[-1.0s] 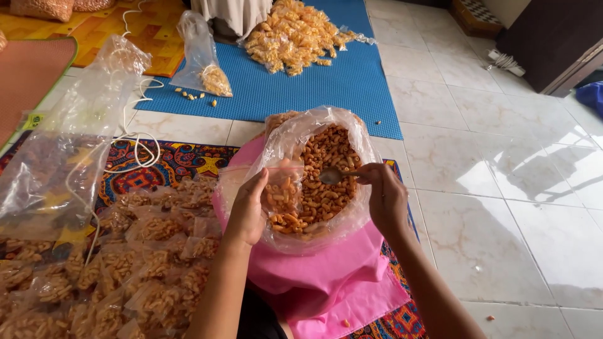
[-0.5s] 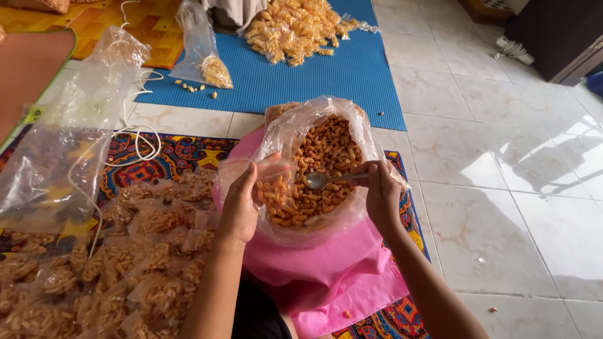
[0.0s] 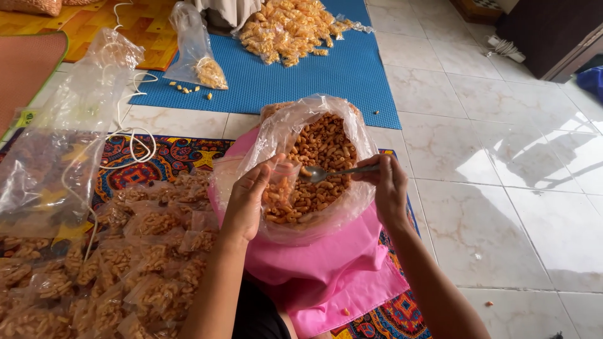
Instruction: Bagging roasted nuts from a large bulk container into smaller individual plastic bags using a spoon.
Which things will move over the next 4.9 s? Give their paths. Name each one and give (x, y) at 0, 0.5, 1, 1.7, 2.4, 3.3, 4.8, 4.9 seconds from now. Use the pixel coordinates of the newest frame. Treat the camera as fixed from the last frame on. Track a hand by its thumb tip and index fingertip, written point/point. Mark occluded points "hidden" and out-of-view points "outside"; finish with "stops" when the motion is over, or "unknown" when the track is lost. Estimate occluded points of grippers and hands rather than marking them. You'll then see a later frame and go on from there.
metal spoon: (341, 171) (351, 157) (339, 164) (330, 188) (351, 159) (344, 161) (327, 175) (338, 169)
small clear plastic bag of nuts: (279, 183) (304, 195) (301, 194) (268, 181) (298, 197) (298, 197) (270, 187) (274, 190)
left hand: (265, 164)/(278, 155) (293, 169)/(307, 170) (287, 170)/(302, 174) (246, 159)/(267, 151) (283, 172)/(298, 173) (290, 172)/(301, 177) (251, 167)/(273, 157) (257, 168)/(273, 160)
right hand: (389, 156)/(368, 161) (411, 145)/(383, 148) (399, 155)/(371, 158) (362, 172)/(346, 180) (414, 145)/(390, 149) (407, 152)/(382, 154) (374, 161)/(357, 165) (386, 157)/(369, 160)

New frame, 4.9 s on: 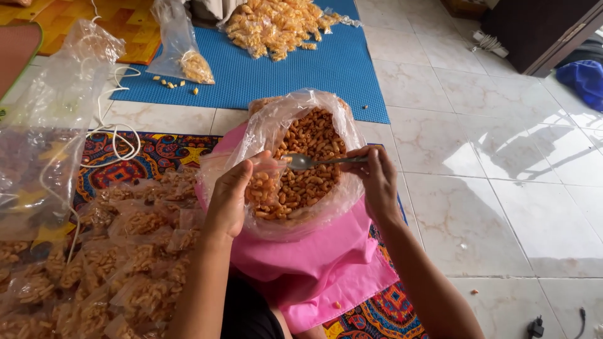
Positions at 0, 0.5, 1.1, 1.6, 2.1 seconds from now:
metal spoon: (328, 161) (340, 145) (322, 146) hidden hidden
small clear plastic bag of nuts: (264, 183) (281, 183) (288, 182) (296, 186) (297, 191)
left hand: (247, 161)/(263, 152) (277, 162)/(288, 161) (276, 165)/(288, 167) (283, 165)/(301, 163) (314, 188)/(311, 190)
right hand: (375, 148)/(359, 151) (406, 136)/(384, 138) (382, 149)/(354, 149) (336, 168)/(331, 170) (317, 186)/(317, 184)

